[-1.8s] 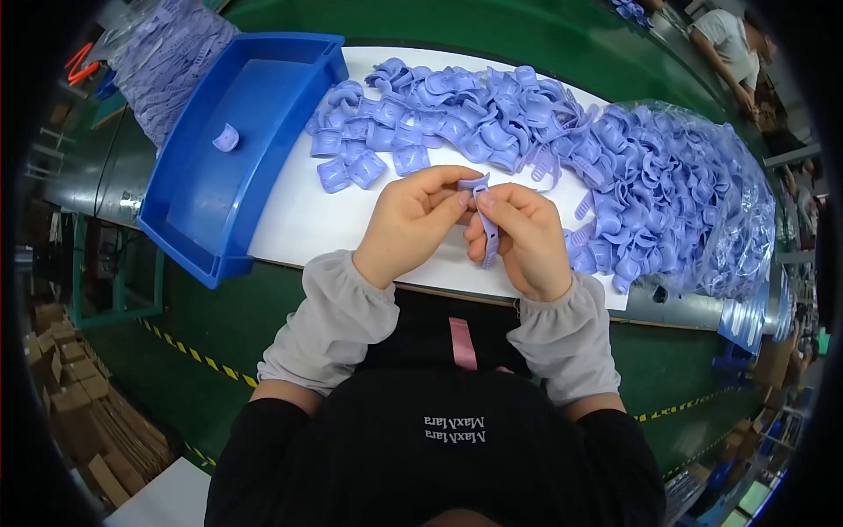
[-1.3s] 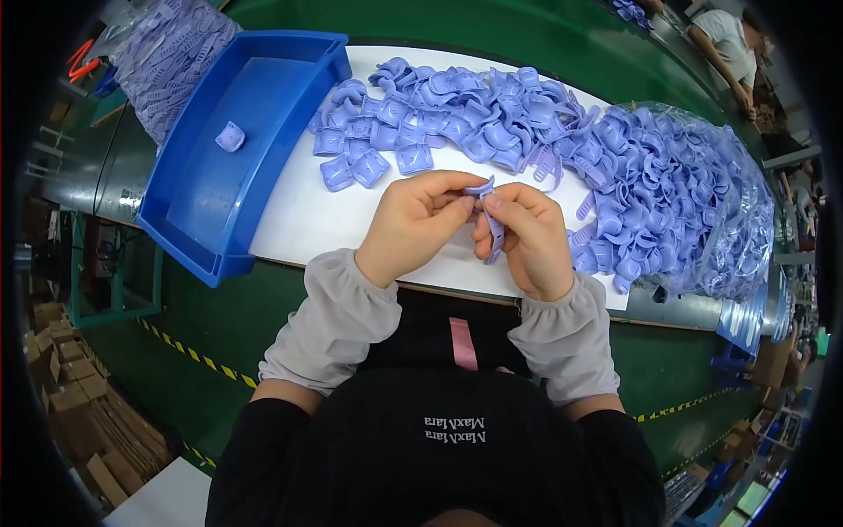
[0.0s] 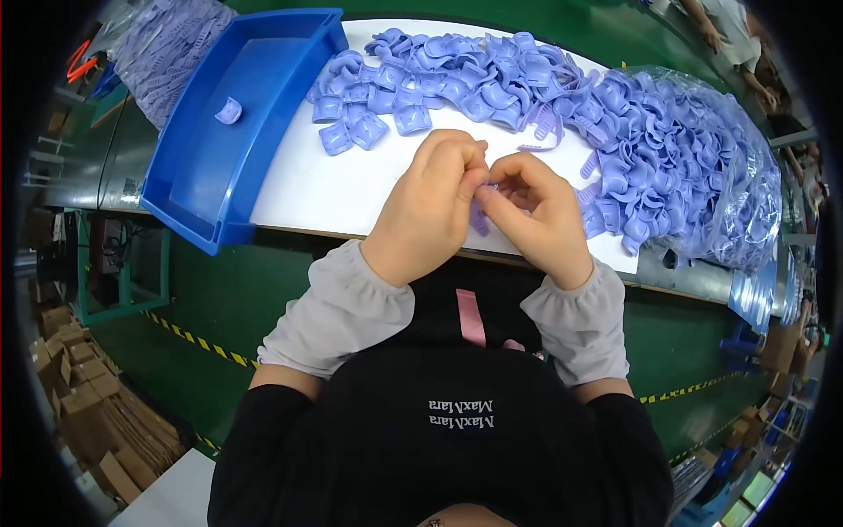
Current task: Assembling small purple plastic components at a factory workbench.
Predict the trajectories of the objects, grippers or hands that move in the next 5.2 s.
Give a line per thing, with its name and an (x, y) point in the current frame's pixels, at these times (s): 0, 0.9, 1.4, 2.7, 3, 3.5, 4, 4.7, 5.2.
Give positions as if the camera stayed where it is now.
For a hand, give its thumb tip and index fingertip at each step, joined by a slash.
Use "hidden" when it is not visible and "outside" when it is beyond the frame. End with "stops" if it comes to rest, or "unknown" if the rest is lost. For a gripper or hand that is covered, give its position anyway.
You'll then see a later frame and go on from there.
curved purple plastic shell: (485, 188) (495, 167) (485, 156) (511, 187) (505, 176) (482, 158) (484, 175) (498, 165) (517, 167)
slotted purple plastic strap: (481, 217) (508, 147) (492, 151) (515, 174) (509, 152) (487, 190) (495, 177) (498, 182) hidden
left hand: (475, 174)/(475, 166) (490, 187)/(491, 134) (479, 179)/(473, 167) (484, 190)/(500, 174) (479, 183)/(488, 167) (468, 169)/(480, 175) (463, 187)/(468, 174) (469, 194)/(483, 178) (497, 183)/(496, 179)
right hand: (487, 199)/(484, 179) (507, 152)/(506, 140) (494, 165)/(496, 153) (519, 162)/(511, 171) (521, 170)/(509, 174) (502, 199)/(493, 188) (505, 187)/(505, 191) (506, 181)/(507, 181) (518, 178)/(513, 185)

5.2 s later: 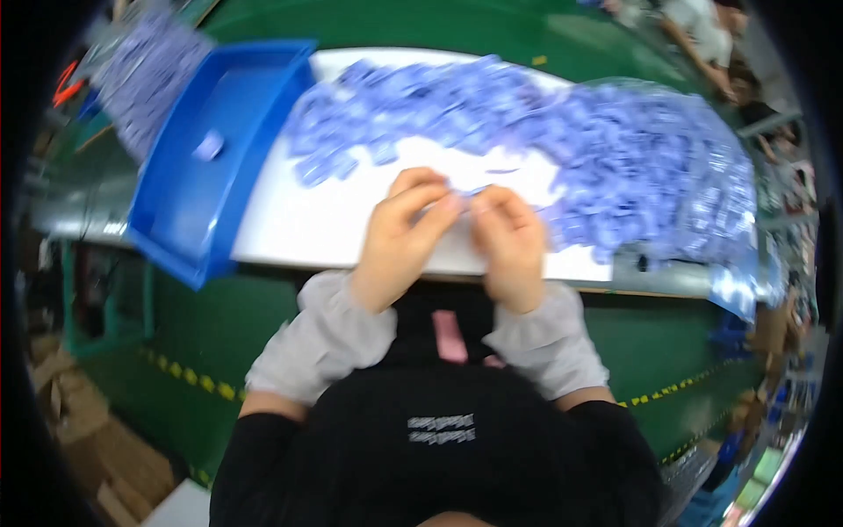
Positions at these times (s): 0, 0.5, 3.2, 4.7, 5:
curved purple plastic shell: (466, 196) (426, 216) (179, 135) stops
curved purple plastic shell: (382, 153) (382, 153) (382, 153) (435, 172) (439, 172)
slotted purple plastic strap: (507, 169) (507, 169) hidden (462, 202) (458, 200)
left hand: (455, 209)/(454, 206) (438, 206)/(440, 226) (127, 252)/(107, 199) (427, 179)/(434, 162) (431, 183)/(437, 164)
right hand: (474, 203)/(469, 210) (451, 231)/(449, 179) (490, 159)/(495, 157) (459, 176)/(451, 176) (455, 177)/(448, 178)

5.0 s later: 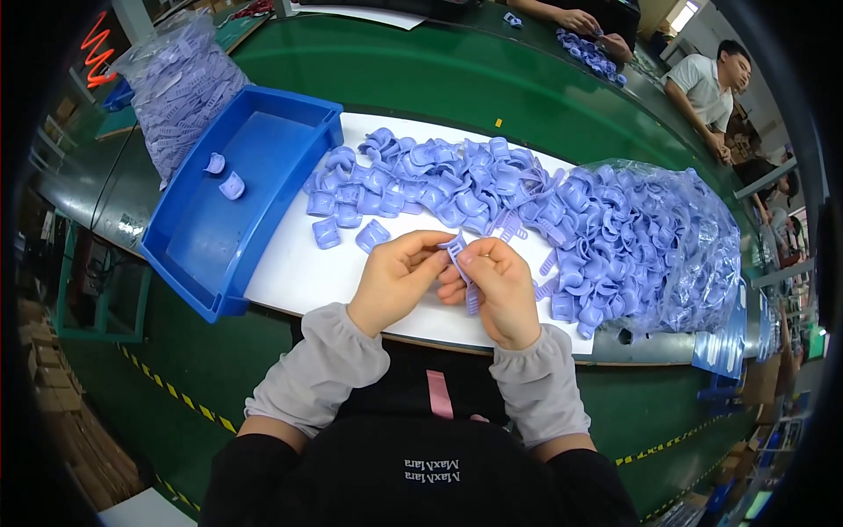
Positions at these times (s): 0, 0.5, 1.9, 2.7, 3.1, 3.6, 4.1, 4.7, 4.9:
curved purple plastic shell: (452, 246) (457, 262) (461, 291) (455, 287) (447, 276) (448, 273) (445, 316) (450, 328) (448, 317)
slotted purple plastic strap: (466, 277) (447, 274) (476, 260) (472, 262) (454, 266) (452, 271) (459, 318) (462, 328) (477, 285)
left hand: (443, 258)/(451, 240) (433, 267)/(439, 266) (441, 303)/(450, 247) (451, 297)/(454, 285) (447, 283)/(449, 269) (438, 281)/(446, 260) (436, 320)/(464, 292) (434, 318)/(443, 312) (437, 318)/(444, 311)
right hand: (466, 256)/(460, 255) (456, 271)/(455, 265) (477, 265)/(480, 258) (475, 264)/(483, 261) (456, 278)/(460, 276) (459, 274)/(460, 277) (470, 291)/(464, 301) (469, 301)/(463, 310) (488, 266)/(478, 276)

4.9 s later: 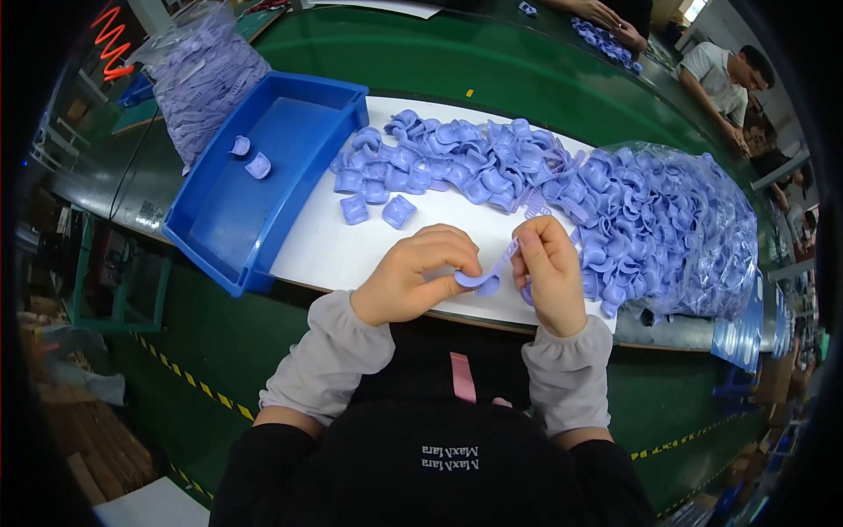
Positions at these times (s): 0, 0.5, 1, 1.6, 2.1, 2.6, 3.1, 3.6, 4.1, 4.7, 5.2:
curved purple plastic shell: (479, 282) (474, 260) (472, 252) (476, 255) (482, 249) (481, 244) (477, 257) (471, 258) (361, 220) (252, 184) (252, 184)
curved purple plastic shell: (399, 211) (399, 211) (399, 211) (399, 211) (399, 211) (399, 211) (399, 211) (399, 211) (399, 211) (433, 210) (466, 226)
slotted purple plastic strap: (504, 257) (467, 233) (462, 278) (480, 263) hidden hidden hidden hidden hidden hidden hidden
slotted purple plastic strap: hidden hidden hidden hidden hidden (532, 205) (532, 205) (532, 205) (532, 205) (534, 215) (496, 258)
left hand: (466, 290)/(473, 281) (455, 255)/(464, 251) (453, 254)/(459, 261) (455, 273)/(462, 259) (462, 273)/(467, 261) (473, 262)/(471, 255) (463, 255)/(475, 263) (451, 247)/(463, 261) (265, 166)/(253, 158) (438, 228)/(436, 209) (463, 227)/(471, 215)
right hand: (515, 238)/(505, 249) (487, 270)/(487, 259) (472, 288)/(469, 280) (483, 271)/(481, 272) (483, 263)/(484, 261) (488, 260)/(490, 257) (473, 278)/(479, 239) (471, 281)/(470, 238) (554, 218)/(548, 207) (546, 220)/(538, 215) (504, 235)/(500, 225)

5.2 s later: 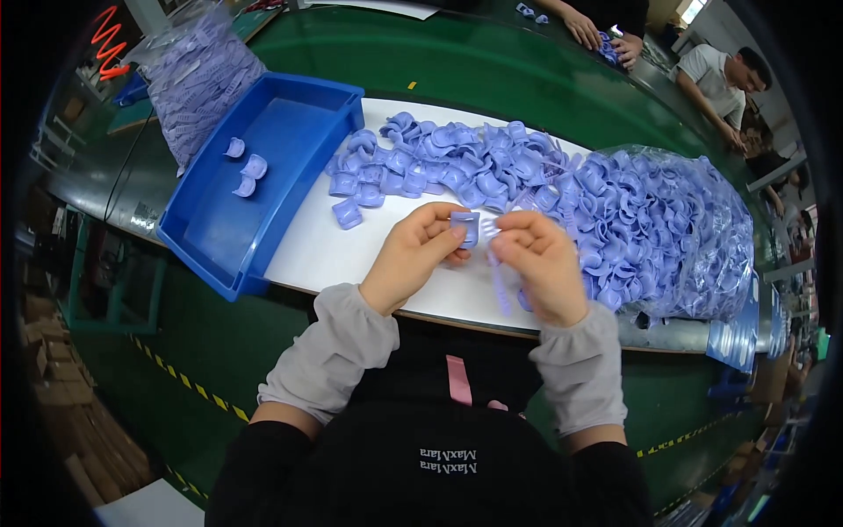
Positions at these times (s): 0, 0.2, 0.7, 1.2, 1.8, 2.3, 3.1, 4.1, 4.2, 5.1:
curved purple plastic shell: (464, 229) (466, 227) (466, 229) (470, 231) (472, 235) (473, 247) (474, 255) (493, 266) (494, 274) (472, 268)
slotted purple plastic strap: (495, 263) (476, 253) (484, 258) (489, 263) (485, 266) (490, 281) (473, 277) (512, 246) (503, 248) (479, 270)
left hand: (461, 230)/(468, 218) (462, 234)/(469, 222) (463, 238)/(467, 225) (462, 242)/(467, 226) (462, 246)/(469, 228) (457, 253)/(463, 248) (464, 263)/(466, 237) (477, 286)/(483, 248) (475, 296)/(481, 275) (468, 281)/(463, 271)
right hand: (502, 239)/(498, 228) (483, 242)/(476, 231) (490, 239)/(485, 227) (490, 239)/(486, 229) (485, 240)/(483, 237) (481, 254)/(476, 253) (475, 277)/(474, 266) (505, 251)/(505, 242) (503, 253)/(503, 246) (485, 281)/(487, 273)

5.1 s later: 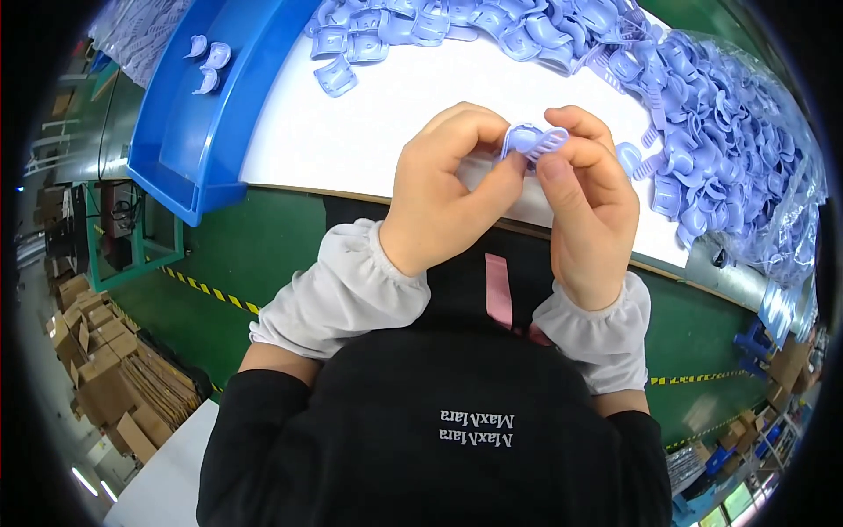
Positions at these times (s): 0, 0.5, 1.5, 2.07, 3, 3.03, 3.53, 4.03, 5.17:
curved purple plastic shell: (523, 141) (531, 154) (523, 170) (528, 195) (507, 155) (506, 156) (513, 140) (522, 155) (501, 144)
slotted purple plastic strap: (551, 141) (528, 160) (531, 175) (548, 165) (493, 189) (493, 190) (516, 173) hidden hidden
left hand: (515, 162)/(509, 146) (498, 169)/(511, 134) (484, 172)/(520, 135) (505, 203)/(525, 183) (489, 164)/(492, 169) (490, 167)/(492, 171) (491, 157)/(495, 143) (490, 180)/(507, 168) (492, 175)/(494, 158)
right hand: (545, 164)/(547, 151) (532, 177)/(536, 179) (549, 160)/(543, 161) (619, 129)/(603, 138) (511, 201)/(505, 191) (512, 200)/(505, 191) (505, 203)/(514, 192) (529, 172)/(538, 171) (518, 192)/(532, 134)

